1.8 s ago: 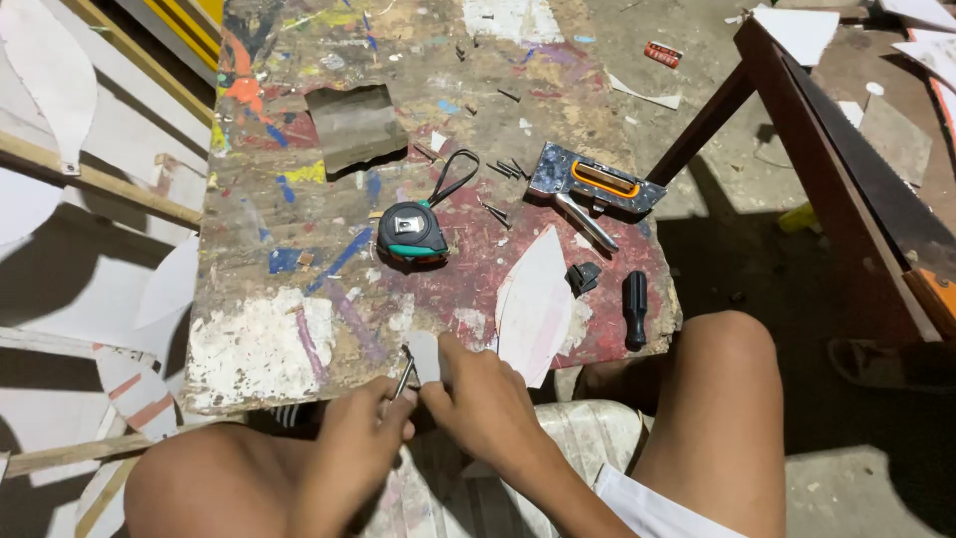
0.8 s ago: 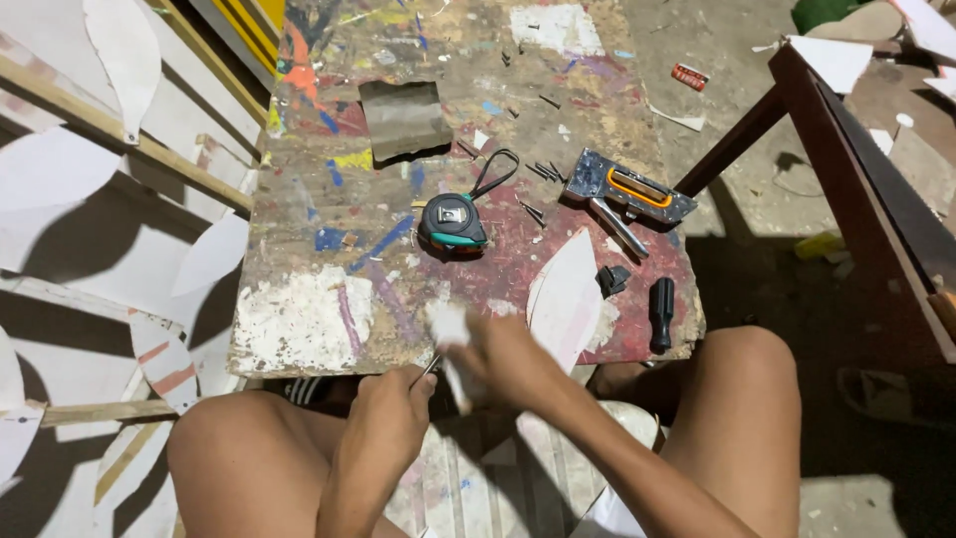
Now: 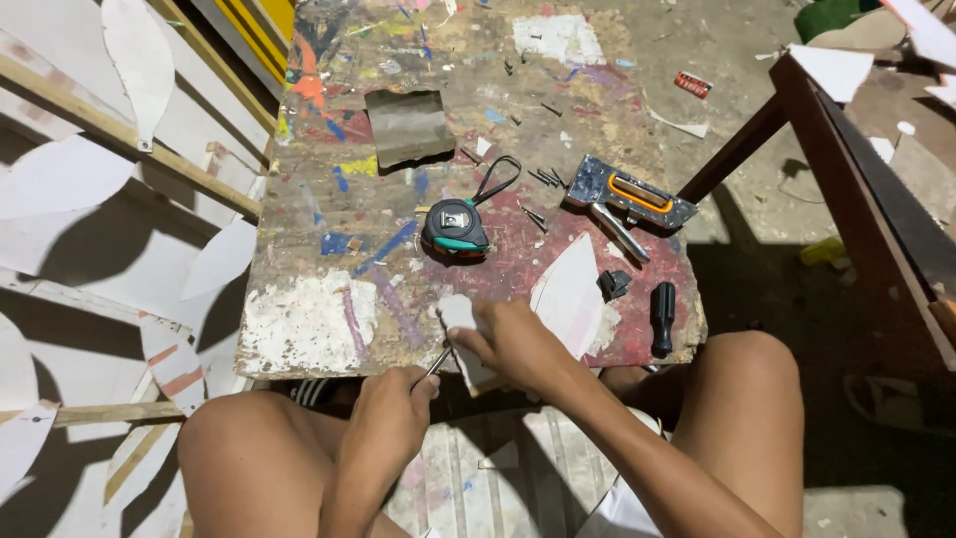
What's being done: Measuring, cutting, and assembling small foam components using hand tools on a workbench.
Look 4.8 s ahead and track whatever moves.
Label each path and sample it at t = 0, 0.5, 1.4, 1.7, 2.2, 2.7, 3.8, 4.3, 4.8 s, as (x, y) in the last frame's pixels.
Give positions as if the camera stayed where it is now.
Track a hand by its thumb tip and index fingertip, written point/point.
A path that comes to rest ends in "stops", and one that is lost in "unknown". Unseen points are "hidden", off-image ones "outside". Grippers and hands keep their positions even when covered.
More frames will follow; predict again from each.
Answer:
white foam piece with wooden strip: (468, 344) (467, 339) (465, 350) (469, 340) (468, 337) (464, 342) (463, 359) (524, 252) (524, 252)
metal screwdriver shaft: (436, 366) (436, 360) (434, 368) (435, 366) (437, 365) (434, 369) (433, 368) (461, 362) (472, 345)
left hand: (432, 378)/(422, 408) (428, 372)/(434, 406) (432, 381)/(424, 401) (433, 382)/(427, 401) (434, 383)/(424, 410) (432, 384)/(427, 412) (435, 386)/(434, 388) (456, 376)/(469, 393) (466, 345)/(458, 394)
right hand: (451, 335)/(484, 336) (453, 329)/(485, 338) (451, 344)/(489, 351) (452, 334)/(490, 343) (455, 329)/(490, 337) (454, 347)/(488, 349) (474, 372)/(492, 366) (562, 260)/(566, 222) (660, 306)/(685, 286)

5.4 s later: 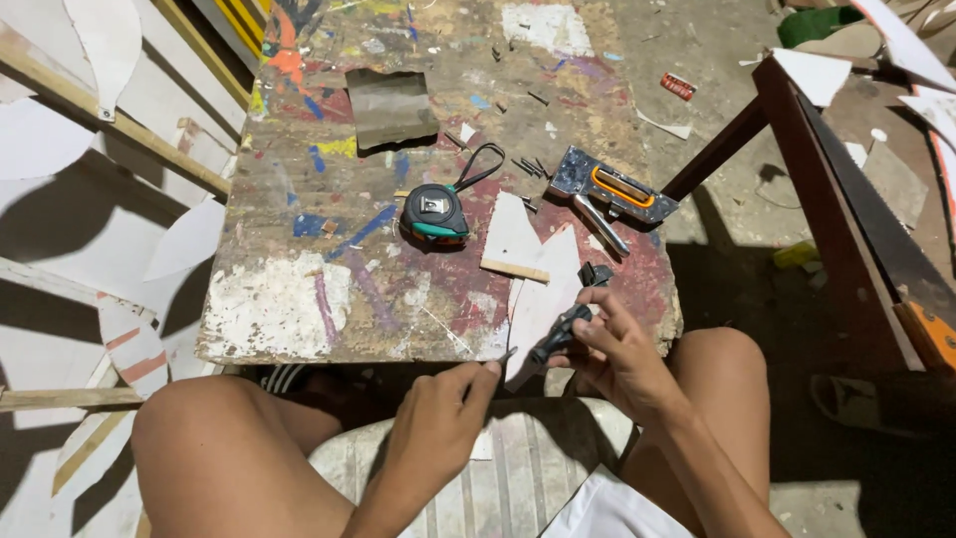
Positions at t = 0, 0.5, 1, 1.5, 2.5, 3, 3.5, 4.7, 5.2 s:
metal screwdriver shaft: (503, 359) (489, 381) (491, 375) (514, 382) (564, 396) (544, 381) (468, 318) (561, 372) (579, 380)
black screwdriver handle: (560, 333) (551, 336) (531, 351) (528, 359) (609, 358) (589, 354) (484, 297) (623, 341) (636, 348)
left hand: (496, 366)/(479, 411) (504, 367)/(484, 413) (492, 386)/(487, 384) (491, 391)/(489, 405) (551, 409)/(534, 449) (523, 404)/(503, 431) (363, 311)/(363, 298) (529, 392)/(507, 418) (547, 400)/(530, 429)
right hand: (577, 324)/(579, 305) (569, 328)/(579, 312) (547, 350)/(544, 331) (540, 351)/(530, 343) (642, 273)/(656, 328) (648, 271)/(651, 331) (533, 250)/(525, 263) (706, 240)/(703, 303) (726, 248)/(713, 317)

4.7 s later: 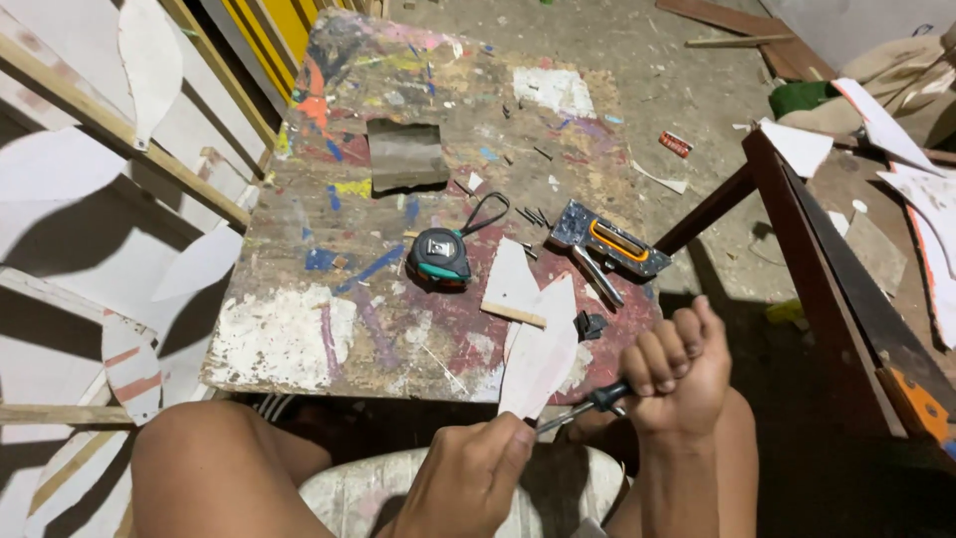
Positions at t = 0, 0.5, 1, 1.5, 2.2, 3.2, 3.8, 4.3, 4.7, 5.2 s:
metal screwdriver shaft: (559, 418) (575, 428) (557, 416) (478, 359) hidden (555, 394) (710, 306) (693, 299) (709, 313) (558, 332)
black screwdriver handle: (618, 392) (631, 399) (620, 406) (504, 341) (550, 385) (640, 382) (735, 364) (717, 381) (707, 383) (609, 389)
left hand: (527, 437)/(504, 462) (544, 446)/(526, 474) (515, 414)/(517, 429) (403, 358)/(413, 357) (509, 417)/(507, 408) (498, 410)/(494, 389) (504, 405)/(493, 400) (501, 406)/(498, 413) (502, 405)/(498, 415) (462, 312)/(448, 248)
right hand: (699, 299)/(696, 360) (717, 309)/(705, 374) (756, 323)/(712, 386) (547, 269)/(521, 330) (594, 310)/(595, 344) (641, 384)/(641, 373) (753, 373)/(750, 370) (741, 389)/(714, 346) (731, 388)/(715, 355) (606, 384)/(595, 369)

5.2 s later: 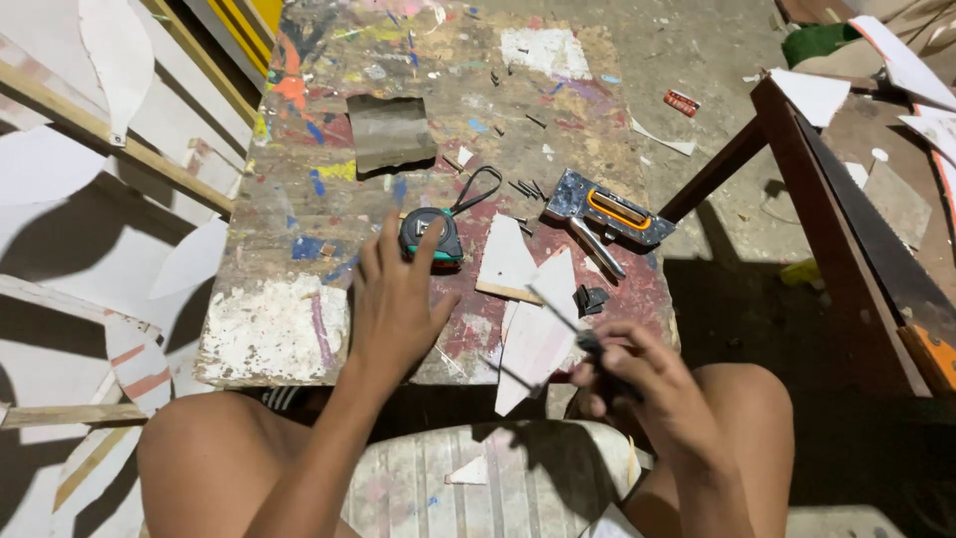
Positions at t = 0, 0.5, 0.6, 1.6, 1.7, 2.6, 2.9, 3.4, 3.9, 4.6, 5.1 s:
metal screwdriver shaft: (554, 309) (515, 338) (510, 354) (470, 365) (470, 366) (465, 369) (465, 371) (465, 369) (466, 365) (473, 359) (478, 362)
black screwdriver handle: (609, 366) (563, 361) (555, 369) (535, 394) (535, 395) (531, 397) stops
black, teal and orange tape measure: (430, 238) (424, 293) (414, 296) (423, 318) (423, 319) (425, 318) (427, 320) (426, 320) (427, 319) (426, 319) (432, 334)
left hand: (455, 293)/(436, 227) (437, 321)/(432, 269) (427, 330)/(413, 278) (417, 341)/(421, 303) (417, 341)/(422, 303) (421, 343)/(426, 302) (422, 342)/(426, 302) (422, 337)/(428, 298) (421, 336)/(430, 295) (423, 322)/(429, 294) (433, 326)/(433, 315)
right hand: (606, 361)/(595, 345) (557, 365)/(547, 347) (553, 369)/(539, 354) (532, 377)/(509, 380) (532, 377)/(508, 382) (524, 383)/(506, 385) (520, 388)/(504, 378) (522, 386)/(504, 376) (527, 381)/(508, 373) (496, 395)/(500, 391) (499, 402)/(501, 397)

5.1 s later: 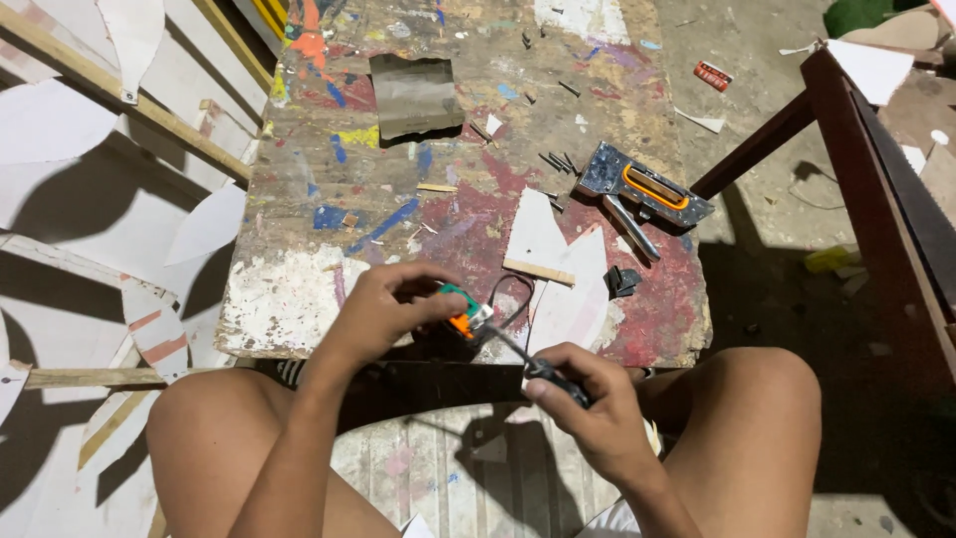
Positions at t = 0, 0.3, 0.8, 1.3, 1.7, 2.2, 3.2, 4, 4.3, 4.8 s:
metal screwdriver shaft: (508, 342) (580, 309) (668, 285) (634, 310) (588, 307) (578, 312) (570, 319) (704, 303) (823, 293) (904, 289)
black screwdriver handle: (559, 381) (601, 350) (669, 358) (645, 352) (611, 353) (598, 353) (589, 359) (682, 375) (767, 357) (821, 355)
black, teal and orange tape measure: (460, 311) (471, 295) (498, 303) (494, 308) (493, 312) (483, 291) (490, 294) (511, 295) (454, 265) (452, 267)
left hand: (463, 303)/(462, 291) (485, 288)/(466, 287) (511, 287)/(473, 295) (507, 290)/(485, 289) (534, 330)/(533, 281) (511, 306)/(532, 291) (532, 315)/(532, 286) (524, 321)/(536, 272) (489, 298)/(499, 257) (481, 293)/(456, 223)
right hand: (531, 384)/(531, 379) (601, 367)/(589, 356) (672, 341)/(643, 338) (636, 357)/(623, 348) (604, 365)/(595, 349) (589, 363)/(577, 352) (589, 365)/(571, 359) (701, 351)/(666, 342) (807, 346)/(761, 334) (874, 345)/(827, 367)

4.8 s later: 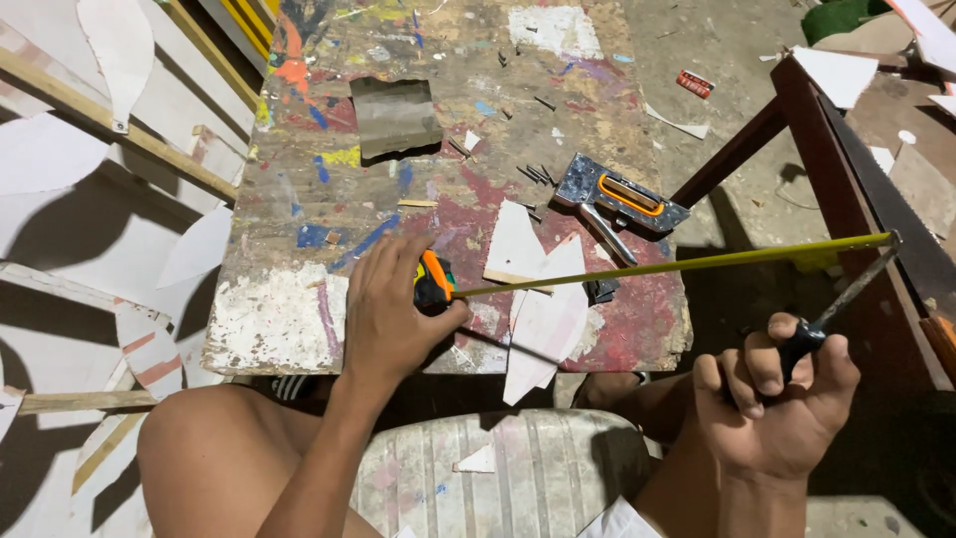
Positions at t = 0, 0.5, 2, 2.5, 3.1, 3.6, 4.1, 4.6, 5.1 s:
metal screwdriver shaft: (856, 287) (884, 298) (907, 304) (902, 306) (900, 319) (902, 320) (896, 309) (867, 288) (865, 287)
black screwdriver handle: (784, 354) (826, 351) (844, 357) (839, 359) (845, 359) (846, 361) (832, 355) (801, 350) (799, 351)
black, teal and orange tape measure: (430, 282) (408, 275) (383, 293) (386, 299) (419, 314) (428, 319) (435, 315) (418, 307) (419, 301)
left hand: (459, 306)/(432, 240) (413, 308)/(408, 236) (391, 304)/(388, 259) (396, 304)/(392, 258) (419, 333)/(415, 271) (442, 330)/(424, 284) (449, 327)/(428, 278) (436, 323)/(407, 275) (429, 323)/(404, 266)
right hand: (833, 342)/(791, 365) (876, 337)/(825, 332) (894, 334)/(844, 329) (891, 336)/(844, 332) (900, 337)/(855, 330) (902, 339)/(855, 332) (887, 338)/(840, 330) (855, 326)/(808, 322) (849, 327)/(803, 324)

